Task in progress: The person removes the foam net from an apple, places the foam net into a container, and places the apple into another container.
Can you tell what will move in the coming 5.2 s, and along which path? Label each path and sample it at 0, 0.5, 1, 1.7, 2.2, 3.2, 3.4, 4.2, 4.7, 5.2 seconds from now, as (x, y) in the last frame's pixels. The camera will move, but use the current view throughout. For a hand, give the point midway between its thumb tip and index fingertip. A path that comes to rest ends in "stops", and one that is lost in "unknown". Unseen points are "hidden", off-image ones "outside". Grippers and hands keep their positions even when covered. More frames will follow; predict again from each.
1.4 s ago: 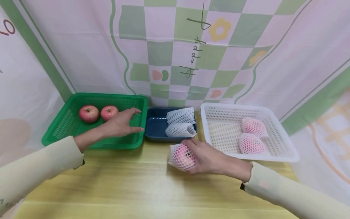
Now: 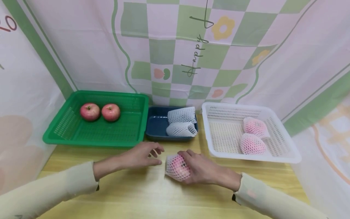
red apple: (179, 168) (179, 169) (178, 168) (178, 168) (176, 167) (173, 167) (172, 167) (166, 165) (161, 164) (158, 158)
white foam net: (177, 168) (178, 169) (177, 168) (176, 168) (176, 167) (177, 168) (177, 167) (179, 165) (181, 158) (181, 134)
left hand: (170, 158) (172, 168) (177, 166) (178, 166) (180, 168) (180, 169) (179, 169) (178, 166) (173, 164) (170, 158)
right hand: (188, 167) (188, 168) (187, 168) (185, 168) (186, 166) (184, 166) (184, 164) (193, 163) (197, 153) (195, 133)

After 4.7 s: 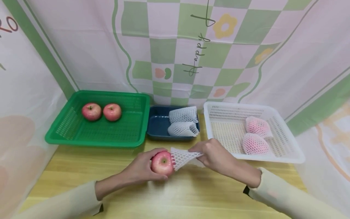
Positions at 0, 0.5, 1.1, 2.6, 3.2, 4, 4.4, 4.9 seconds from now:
red apple: (162, 164) (160, 158) (149, 134) (132, 109) (130, 107) (131, 110) stops
white foam net: (183, 158) (183, 134) (180, 113) stops
left hand: (175, 164) (172, 158) (161, 133) (142, 107) (139, 106) (140, 111) stops
right hand: (199, 153) (198, 133) (195, 112) (193, 105) (218, 109) (260, 124) (272, 134) (271, 144)

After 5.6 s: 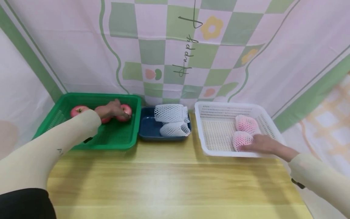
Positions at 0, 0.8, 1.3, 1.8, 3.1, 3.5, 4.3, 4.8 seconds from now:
red apple: (243, 141) (241, 140) (240, 140) (241, 137) (219, 127) (209, 132) (187, 149) (178, 159)
white foam net: (243, 142) (240, 140) (239, 140) (240, 138) (217, 127) (206, 132) (184, 149) (176, 159)
left hand: (131, 111) (132, 110) (132, 110) (133, 111) (141, 111) (148, 120) (165, 145) (165, 155)
right hand: (253, 149) (248, 148) (248, 147) (249, 144) (225, 130) (214, 136) (194, 151) (186, 160)

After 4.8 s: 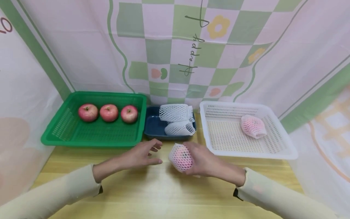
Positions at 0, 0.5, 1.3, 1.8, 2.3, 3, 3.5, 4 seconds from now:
red apple: (183, 158) (180, 160) (176, 165) (175, 165) (173, 165) (172, 165) (171, 163) (169, 161)
white foam net: (181, 158) (178, 160) (175, 165) (175, 165) (174, 165) (173, 166) (175, 166) (177, 164)
left hand: (170, 154) (170, 158) (176, 163) (179, 163) (178, 165) (178, 165) (177, 163) (178, 162)
right hand: (191, 159) (189, 161) (184, 167) (183, 167) (181, 163) (180, 163) (182, 165) (186, 161)

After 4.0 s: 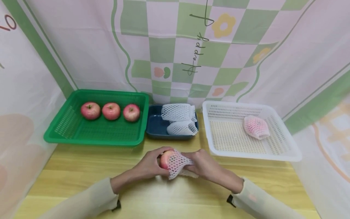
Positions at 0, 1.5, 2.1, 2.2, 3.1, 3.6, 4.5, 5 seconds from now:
red apple: (171, 161) (157, 157) (138, 140) (135, 138) (107, 117) (90, 114) (83, 120) (84, 122)
white foam net: (179, 164) (171, 126) (162, 119) (161, 120) stops
left hand: (180, 161) (168, 155) (149, 139) (145, 136) (116, 113) (99, 110) (89, 116) (91, 120)
right hand: (188, 161) (188, 126) (179, 119) (178, 119) (171, 115) (168, 112) (203, 102) (244, 101)

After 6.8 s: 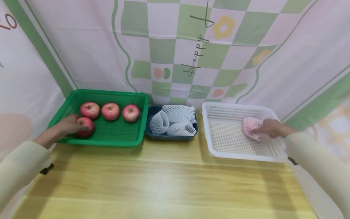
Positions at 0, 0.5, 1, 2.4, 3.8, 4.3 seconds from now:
apple in white foam net: (254, 128) hidden hidden (242, 116) (209, 132) (194, 141)
left hand: (93, 127) (91, 124) (90, 121) (97, 114) (135, 122) (144, 127)

